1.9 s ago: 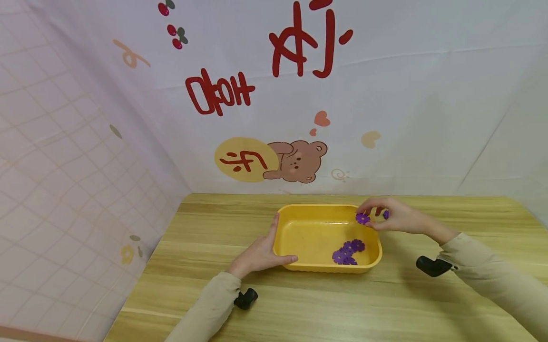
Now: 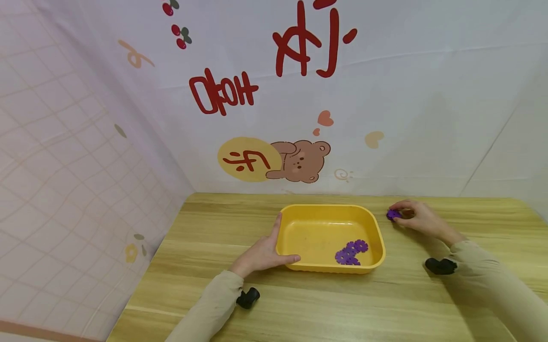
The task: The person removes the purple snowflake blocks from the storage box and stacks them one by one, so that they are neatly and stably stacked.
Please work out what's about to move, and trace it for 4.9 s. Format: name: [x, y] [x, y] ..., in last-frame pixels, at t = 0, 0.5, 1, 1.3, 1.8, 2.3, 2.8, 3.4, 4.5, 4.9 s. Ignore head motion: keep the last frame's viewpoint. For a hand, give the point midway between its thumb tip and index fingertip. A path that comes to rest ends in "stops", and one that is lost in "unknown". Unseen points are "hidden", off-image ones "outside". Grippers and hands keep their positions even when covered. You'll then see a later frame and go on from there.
purple snowflake block: [342, 256] [342, 256] [342, 256] [342, 256] [342, 256] [342, 256] [342, 256] [339, 259] [322, 257] [322, 257]
right hand: [395, 216] [395, 217] [396, 209] [389, 207] [367, 224] [349, 246] [342, 257] [339, 264] [327, 250] [328, 255]

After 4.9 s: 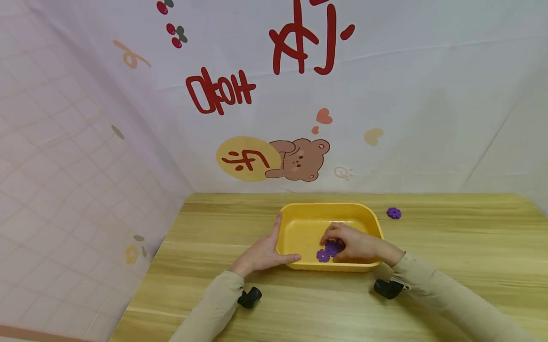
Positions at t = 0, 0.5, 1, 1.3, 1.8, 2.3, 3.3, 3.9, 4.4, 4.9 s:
purple snowflake block: [332, 248] [330, 243] [328, 238] [329, 234] [342, 230] [360, 219] [393, 211] stops
right hand: [329, 254] [327, 248] [325, 241] [327, 238] [339, 232] [359, 223] [394, 213] stops

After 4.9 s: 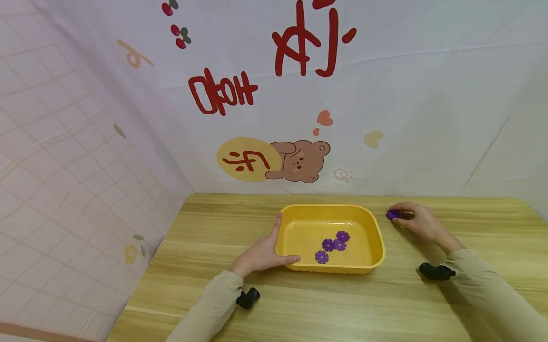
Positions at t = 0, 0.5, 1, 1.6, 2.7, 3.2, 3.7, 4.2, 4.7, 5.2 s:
purple snowflake block: [328, 245] [328, 245] [328, 245] [328, 245] [328, 244] [329, 244] [330, 245] [329, 244] [331, 239] [344, 234]
right hand: [394, 216] [391, 211] [370, 209] [347, 228] [327, 246] [327, 249] [328, 250] [327, 250] [330, 243] [345, 235]

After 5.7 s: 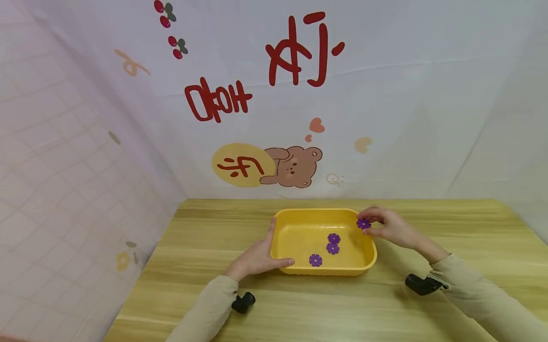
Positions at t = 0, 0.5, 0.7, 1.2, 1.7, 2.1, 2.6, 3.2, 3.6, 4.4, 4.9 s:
purple snowflake block: [363, 223] [385, 220] [386, 218] [384, 216] stops
right hand: [360, 227] [386, 223] [389, 220] [386, 219] [385, 218] [384, 218] [383, 218] [383, 218] [384, 216] [364, 215] [350, 224]

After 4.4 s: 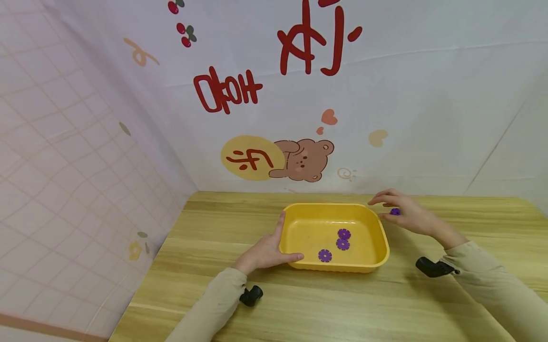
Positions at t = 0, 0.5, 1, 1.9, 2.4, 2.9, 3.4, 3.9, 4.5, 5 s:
purple snowflake block: [344, 234] [344, 234] [344, 234] [338, 235] [331, 237] [330, 233] [330, 231] [341, 230] [363, 218] [381, 208]
right hand: [378, 212] [362, 221] [348, 229] [334, 238] [330, 239] [330, 238] [329, 236] [341, 233] [362, 221] [382, 211]

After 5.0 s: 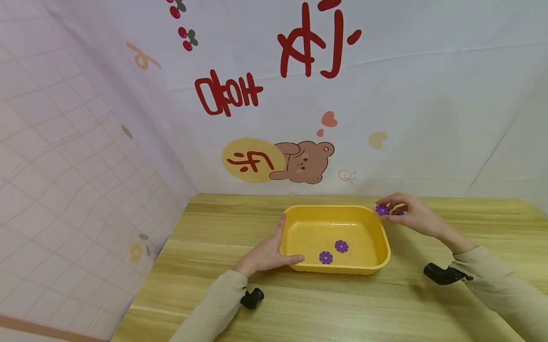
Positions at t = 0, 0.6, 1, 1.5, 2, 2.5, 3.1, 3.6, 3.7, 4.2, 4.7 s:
purple snowflake block: [382, 209] [396, 200] [399, 211] stops
right hand: [382, 212] [397, 202] [400, 211] [399, 215] [399, 215] [398, 215] [398, 215] [391, 208] [386, 208] [366, 214] [342, 235]

